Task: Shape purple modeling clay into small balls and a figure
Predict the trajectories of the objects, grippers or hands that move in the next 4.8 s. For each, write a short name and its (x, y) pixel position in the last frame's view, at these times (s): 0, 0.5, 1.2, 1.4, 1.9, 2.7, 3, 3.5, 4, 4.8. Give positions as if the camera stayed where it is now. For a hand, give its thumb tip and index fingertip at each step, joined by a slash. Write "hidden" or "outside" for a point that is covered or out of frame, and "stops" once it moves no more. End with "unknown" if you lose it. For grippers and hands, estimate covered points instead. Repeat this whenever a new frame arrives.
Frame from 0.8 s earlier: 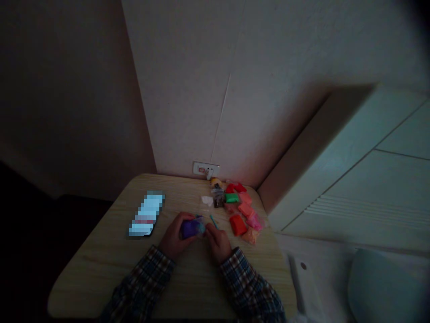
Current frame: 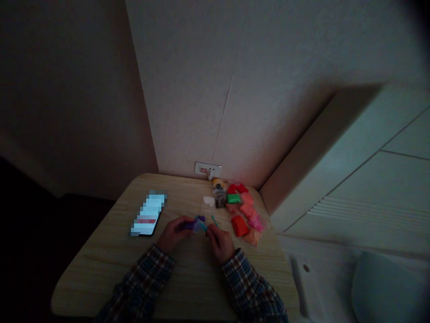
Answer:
purple clay in clear plastic bag: (191, 225) (191, 230) (193, 226) (194, 226) (194, 226) (180, 215) (191, 222) (184, 219) (195, 233) (195, 237)
teal plastic sculpting knife: (204, 227) (200, 234) (201, 234) (202, 235) (204, 234) (205, 221) (205, 221) (219, 215) (224, 219) (224, 219)
left hand: (194, 232)/(195, 223) (195, 232)/(195, 228) (195, 230)/(199, 223) (196, 229)/(199, 223) (196, 225)/(199, 221) (183, 213)/(183, 211) (192, 221)/(194, 217) (188, 217)/(189, 214) (200, 237)/(202, 227) (201, 237)/(202, 231)
right hand: (208, 231)/(204, 238) (201, 236)/(201, 246) (204, 235)/(204, 243) (206, 235)/(206, 241) (207, 235)/(207, 242) (212, 230)/(206, 219) (211, 230)/(205, 219) (223, 223)/(221, 212) (207, 236)/(202, 231) (208, 231)/(208, 230)

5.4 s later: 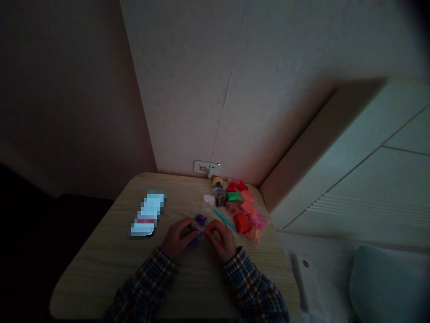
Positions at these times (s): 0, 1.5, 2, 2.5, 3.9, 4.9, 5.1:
purple clay in clear plastic bag: (196, 236) (192, 201) (191, 198) (187, 196) stops
left hand: (200, 231)/(200, 229) (190, 203)/(187, 201) (189, 208)/(192, 199) (186, 212)/(193, 203) (202, 223)/(199, 219) stops
right hand: (206, 231)/(206, 235) (204, 231)/(198, 218) (204, 229)/(200, 224) stops

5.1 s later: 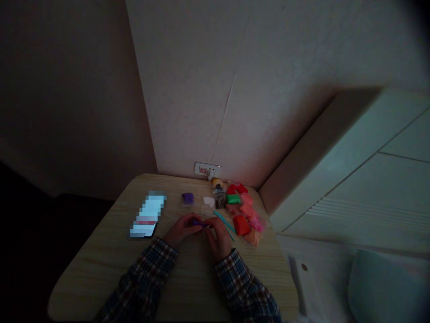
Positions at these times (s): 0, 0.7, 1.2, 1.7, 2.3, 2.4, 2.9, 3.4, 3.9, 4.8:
left hand: (202, 228)/(201, 223) (202, 227)/(199, 224) (201, 224)/(202, 222) (203, 227)/(202, 226) (202, 227)/(203, 226) (202, 227)/(203, 226) (201, 229)/(203, 225) (202, 225)/(204, 224) (205, 231)/(208, 228) (205, 237)/(210, 226)
right hand: (206, 228)/(202, 225) (204, 229)/(201, 228) (206, 228)/(200, 220) (205, 229)/(202, 227) (210, 225)/(203, 224) (210, 225)/(204, 224) (207, 226)/(205, 226) (222, 219)/(217, 225) (215, 221)/(215, 220) (215, 220)/(214, 220)

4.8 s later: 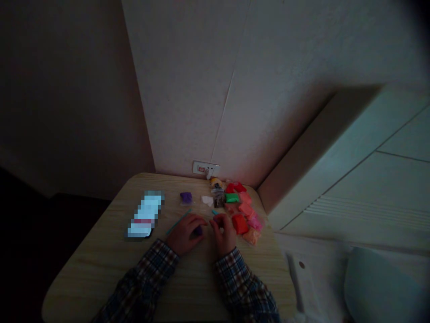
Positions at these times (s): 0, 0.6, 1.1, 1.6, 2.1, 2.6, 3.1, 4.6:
lump of purple clay: (198, 231) (197, 231) (197, 231) (197, 231) (197, 231) hidden hidden (192, 223)
left hand: (203, 237)/(208, 225) (193, 217)/(196, 213) (184, 199)/(199, 191) (175, 197)/(196, 191) (166, 200)/(185, 191) (177, 204)/(195, 196) (176, 202)/(191, 195) (196, 228)/(199, 216)
right hand: (213, 220)/(212, 220) (210, 221)/(207, 220) (184, 233)/(185, 211) (169, 239)/(179, 207) (152, 258)/(163, 218) (176, 243)/(182, 214) (173, 252)/(172, 227) (209, 222)/(208, 218)

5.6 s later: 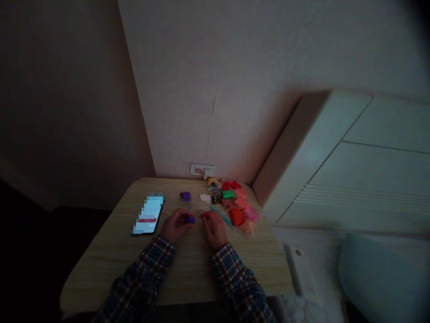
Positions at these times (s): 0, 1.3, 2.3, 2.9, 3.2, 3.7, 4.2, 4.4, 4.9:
lump of purple clay: (190, 219) (191, 219) (189, 228) (190, 225) (191, 224) (189, 222) (189, 223) (188, 224) (189, 228)
left hand: (193, 225)/(189, 216) (194, 222)/(193, 218) (191, 222)/(193, 224) (196, 228)/(193, 224) (196, 228)/(196, 223) (194, 226)/(193, 221) (195, 228)/(195, 220) (195, 227)/(195, 222) (192, 229)/(197, 224)
right hand: (205, 218)/(200, 218) (195, 225)/(196, 227) (194, 226)/(195, 230) (199, 222)/(195, 223) (199, 221)/(199, 222) (199, 221)/(198, 222) (203, 219)/(199, 220) (204, 218)/(201, 219) (208, 216)/(203, 216)

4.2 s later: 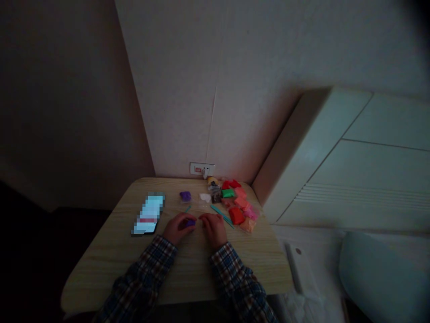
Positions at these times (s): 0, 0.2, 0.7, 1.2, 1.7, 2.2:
left hand: (195, 227)/(195, 220) (195, 226)/(195, 221) (192, 229)/(197, 223) (190, 218)/(191, 204) (174, 195)/(188, 189) (174, 199)/(195, 193)
right hand: (203, 218)/(199, 219) (204, 217)/(201, 218) (208, 215)/(203, 215) (202, 218)/(198, 218) (168, 248)/(172, 215) (164, 255)/(169, 217)

